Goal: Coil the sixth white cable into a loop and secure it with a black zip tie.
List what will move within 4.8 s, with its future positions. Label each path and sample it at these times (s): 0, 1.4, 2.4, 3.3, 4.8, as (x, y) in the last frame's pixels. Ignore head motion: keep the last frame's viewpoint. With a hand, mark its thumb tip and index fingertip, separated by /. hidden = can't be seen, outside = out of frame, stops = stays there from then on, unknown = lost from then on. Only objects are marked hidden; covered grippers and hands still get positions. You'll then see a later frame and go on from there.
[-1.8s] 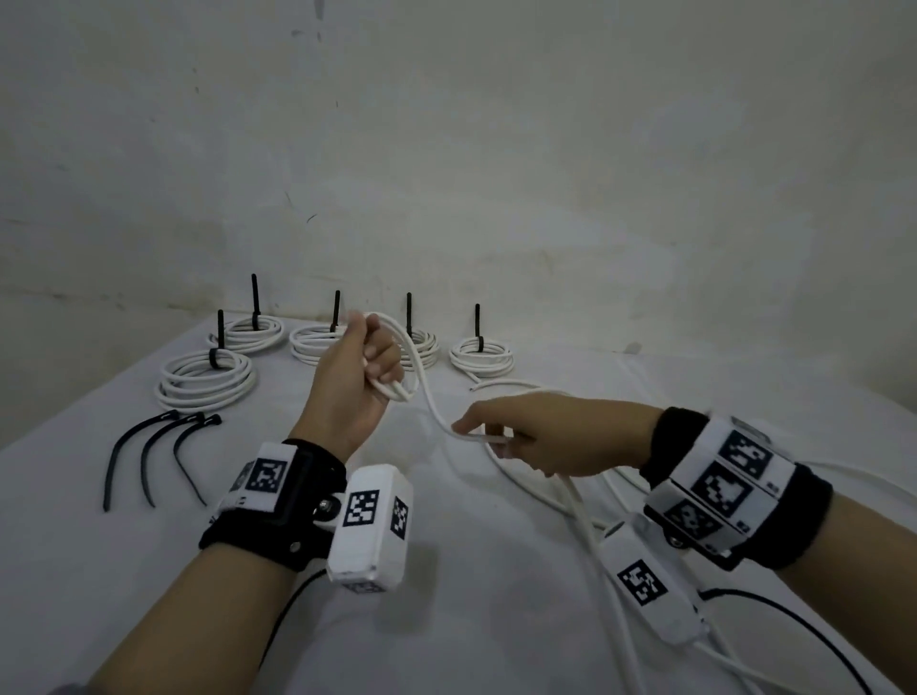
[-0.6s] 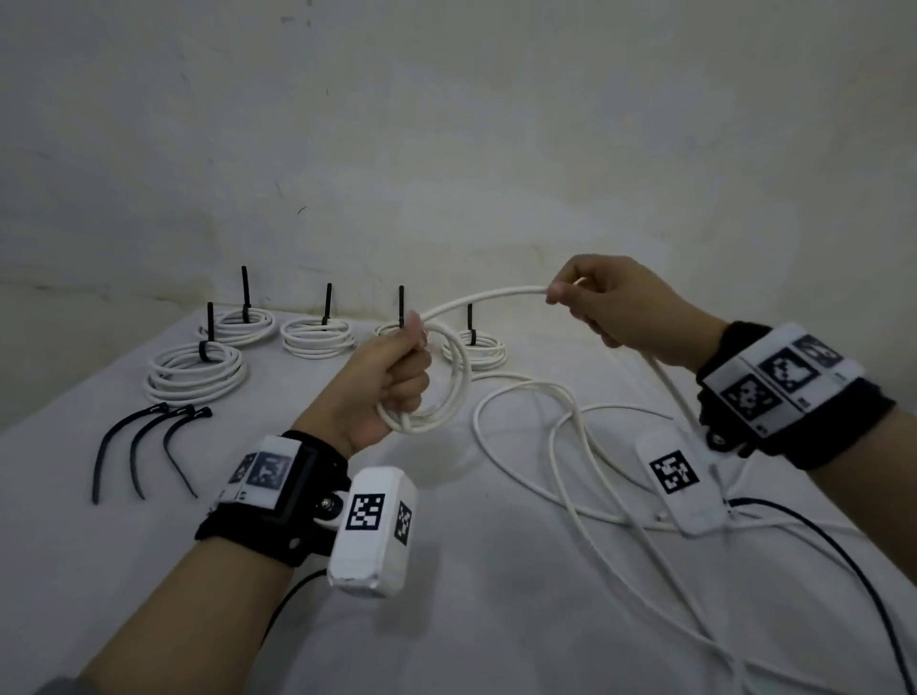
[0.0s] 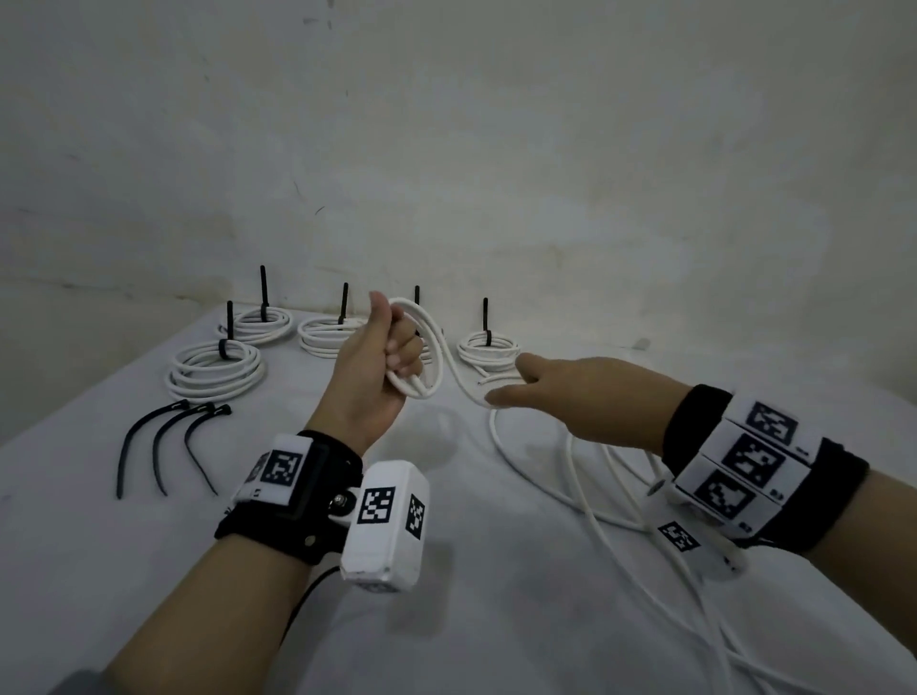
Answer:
white cable (sixth): (420, 351) (437, 354) (462, 387) (501, 427) (481, 391)
left hand: (374, 289)/(396, 323) (397, 279)/(416, 317) (487, 327)/(495, 354) (510, 353)/(491, 389) (471, 320)/(465, 357)
right hand: (559, 384)/(483, 385) (577, 332)/(528, 309) (463, 415)/(471, 391) (535, 332)/(538, 346) (480, 338)/(490, 320)

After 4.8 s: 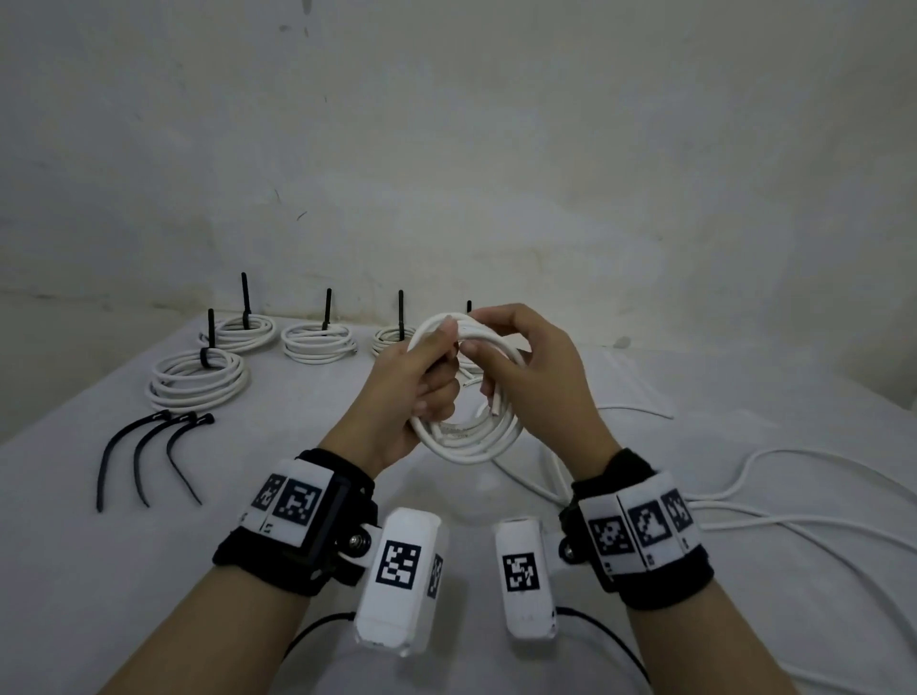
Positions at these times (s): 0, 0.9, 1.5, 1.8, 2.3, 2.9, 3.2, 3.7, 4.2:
white cable (sixth): (466, 390) (490, 383) (478, 380) (462, 374) (471, 396) (456, 416) (456, 418) (474, 412) (496, 407)
black zip tie: (170, 450) (170, 450) (170, 450) (170, 450) (170, 450) (241, 425) (276, 413) (334, 392) (431, 310)
left hand: (454, 321)/(449, 357) (477, 358)/(476, 344) (461, 342)/(476, 354) (431, 330)/(462, 341) (437, 351)/(465, 355) (215, 409)/(205, 392) (201, 414)/(192, 407) (336, 394)/(341, 387) (428, 362)/(432, 354)
right hand: (463, 338)/(473, 320) (510, 334)/(522, 330) (526, 330)/(504, 328) (527, 319)/(482, 362) (525, 336)/(508, 387) (502, 357)/(496, 405) (501, 359)/(495, 406) (539, 359)/(491, 392) (564, 353)/(513, 390)

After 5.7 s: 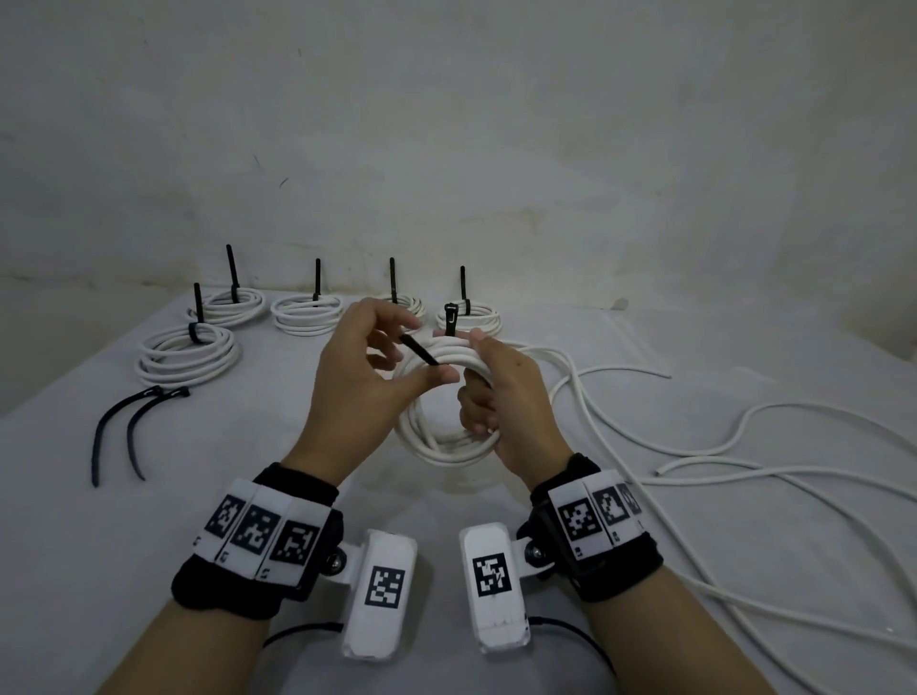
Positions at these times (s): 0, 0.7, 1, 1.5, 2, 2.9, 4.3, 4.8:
white cable (sixth): (446, 404) (445, 427) (445, 436) (424, 465) (428, 465) (434, 447) (442, 452) (446, 456)
black zip tie: (430, 355) (437, 354) (434, 369) (446, 379) (445, 385) (449, 385) (469, 373) (477, 377)
left hand: (464, 376)/(422, 329) (459, 344)/(424, 370) (435, 359)/(436, 381) (451, 395)/(439, 409) (455, 395)/(439, 410) (460, 390)/(451, 402) (456, 365)/(489, 386) (459, 366)/(489, 388)
right hand: (473, 331)/(466, 367) (475, 339)/(448, 346) (485, 332)/(465, 314) (467, 352)/(451, 338) (466, 359)/(458, 343) (472, 341)/(451, 346) (488, 326)/(497, 340) (483, 338)/(486, 341)

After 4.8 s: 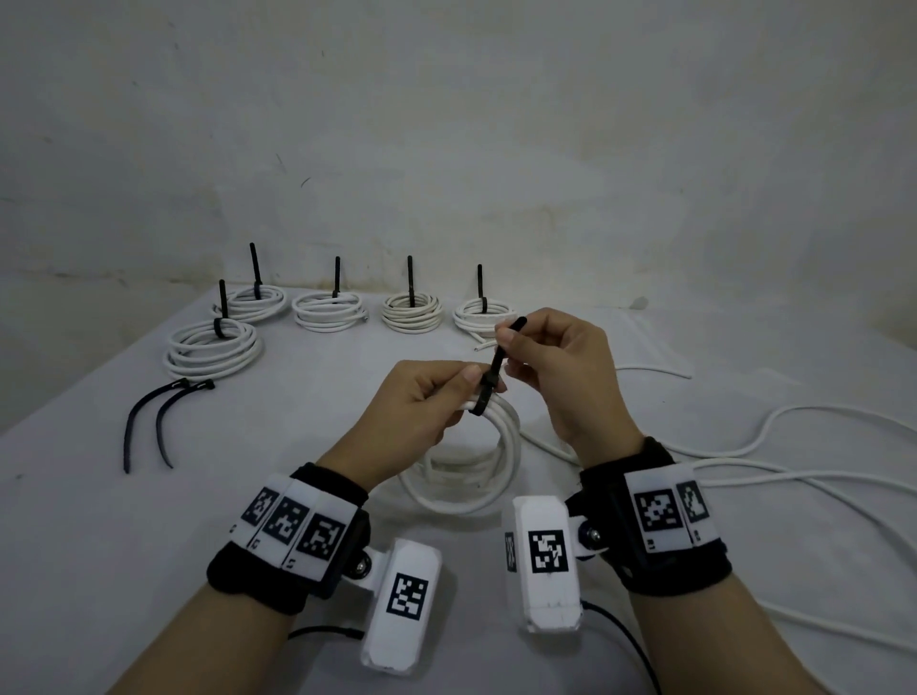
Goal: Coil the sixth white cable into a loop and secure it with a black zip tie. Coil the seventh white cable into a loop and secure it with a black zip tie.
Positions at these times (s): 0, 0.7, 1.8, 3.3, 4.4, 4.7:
white cable (sixth): (461, 450) (458, 444) (449, 383) (314, 357) (324, 364) (324, 364)
black zip tie: (493, 370) (481, 358) (453, 308) (310, 293) (340, 320) (340, 320)
white cable (seventh): (724, 483) (724, 483) (724, 483) (724, 483) (664, 348) (694, 282)
left hand: (475, 361)/(505, 383) (469, 371)/(492, 379) (423, 346)/(409, 301) (366, 342)/(339, 303) (402, 261)/(417, 261) (391, 250)/(392, 273)
right hand: (499, 333)/(502, 336) (490, 329)/(491, 335) (475, 343)/(455, 335) (529, 350)/(518, 347) (735, 417)/(742, 428) (777, 281)/(766, 289)

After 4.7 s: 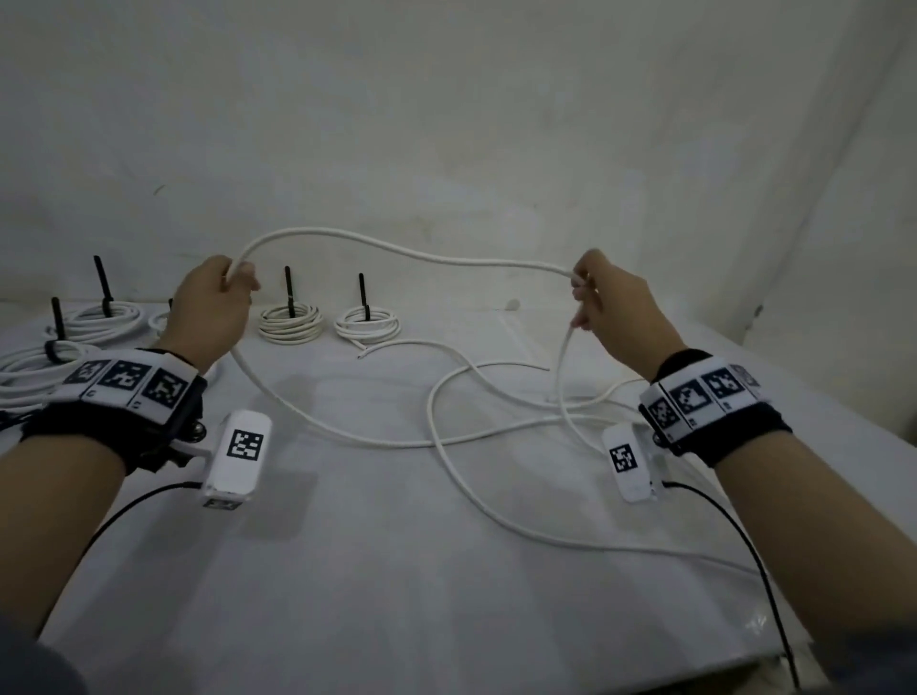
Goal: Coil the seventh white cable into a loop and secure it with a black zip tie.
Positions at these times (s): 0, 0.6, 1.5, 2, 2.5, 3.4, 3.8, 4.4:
white cable (seventh): (437, 287) (428, 334) (424, 395) (444, 404) (463, 399) (529, 399) (501, 432) (461, 404)
left hand: (246, 261)/(250, 285) (201, 289)/(217, 318) (186, 333)/(200, 352) (265, 435)/(259, 472) (335, 430)/(333, 417) (523, 398)/(511, 433) (480, 349)/(470, 391) (311, 304)/(296, 327)
right hand: (582, 283)/(575, 289) (529, 528)/(527, 498) (569, 458)/(576, 450) (596, 266)/(610, 289) (617, 293)/(623, 294) (664, 217)/(665, 247) (528, 313)/(548, 364) (562, 303)/(554, 286)

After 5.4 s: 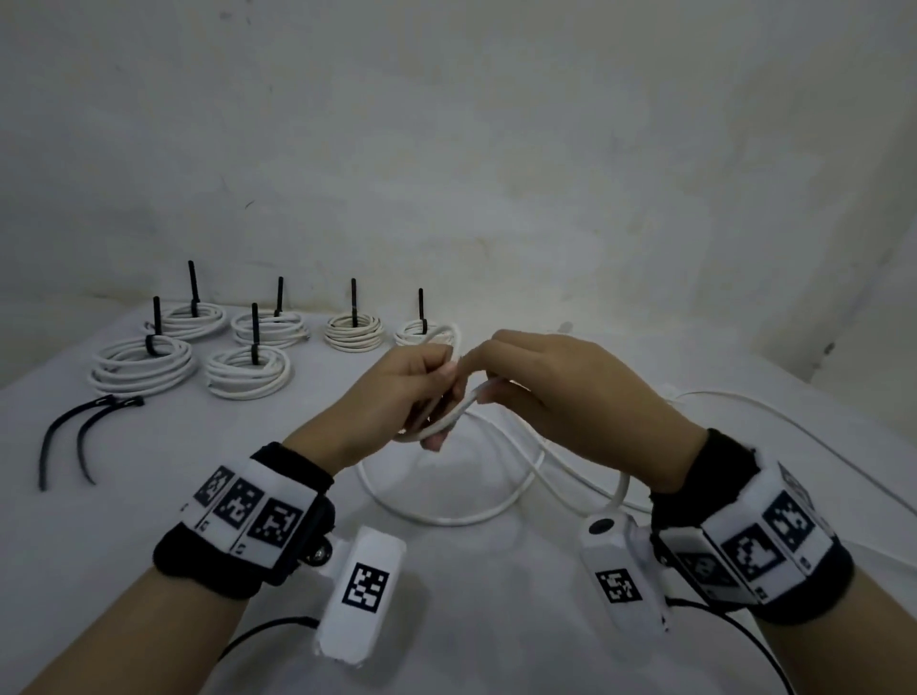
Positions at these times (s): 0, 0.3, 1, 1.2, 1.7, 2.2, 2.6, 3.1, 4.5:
white cable (seventh): (473, 444) (467, 431) (442, 428) (448, 426) (453, 438) (444, 420) (435, 420) (414, 382) (423, 420)
left hand: (462, 366)/(456, 397) (440, 385)/(438, 414) (404, 338)/(420, 383) (409, 350)/(435, 371) (433, 372)/(433, 402) (405, 357)/(416, 375) (388, 347)/(393, 369) (329, 311)/(330, 330) (389, 354)/(404, 371)
right hand: (479, 391)/(461, 374) (466, 356)/(445, 337) (425, 323)/(441, 366) (433, 316)/(452, 360) (432, 338)/(437, 370) (446, 314)/(449, 353) (436, 321)/(434, 352) (545, 347)/(536, 340) (403, 382)/(420, 364)

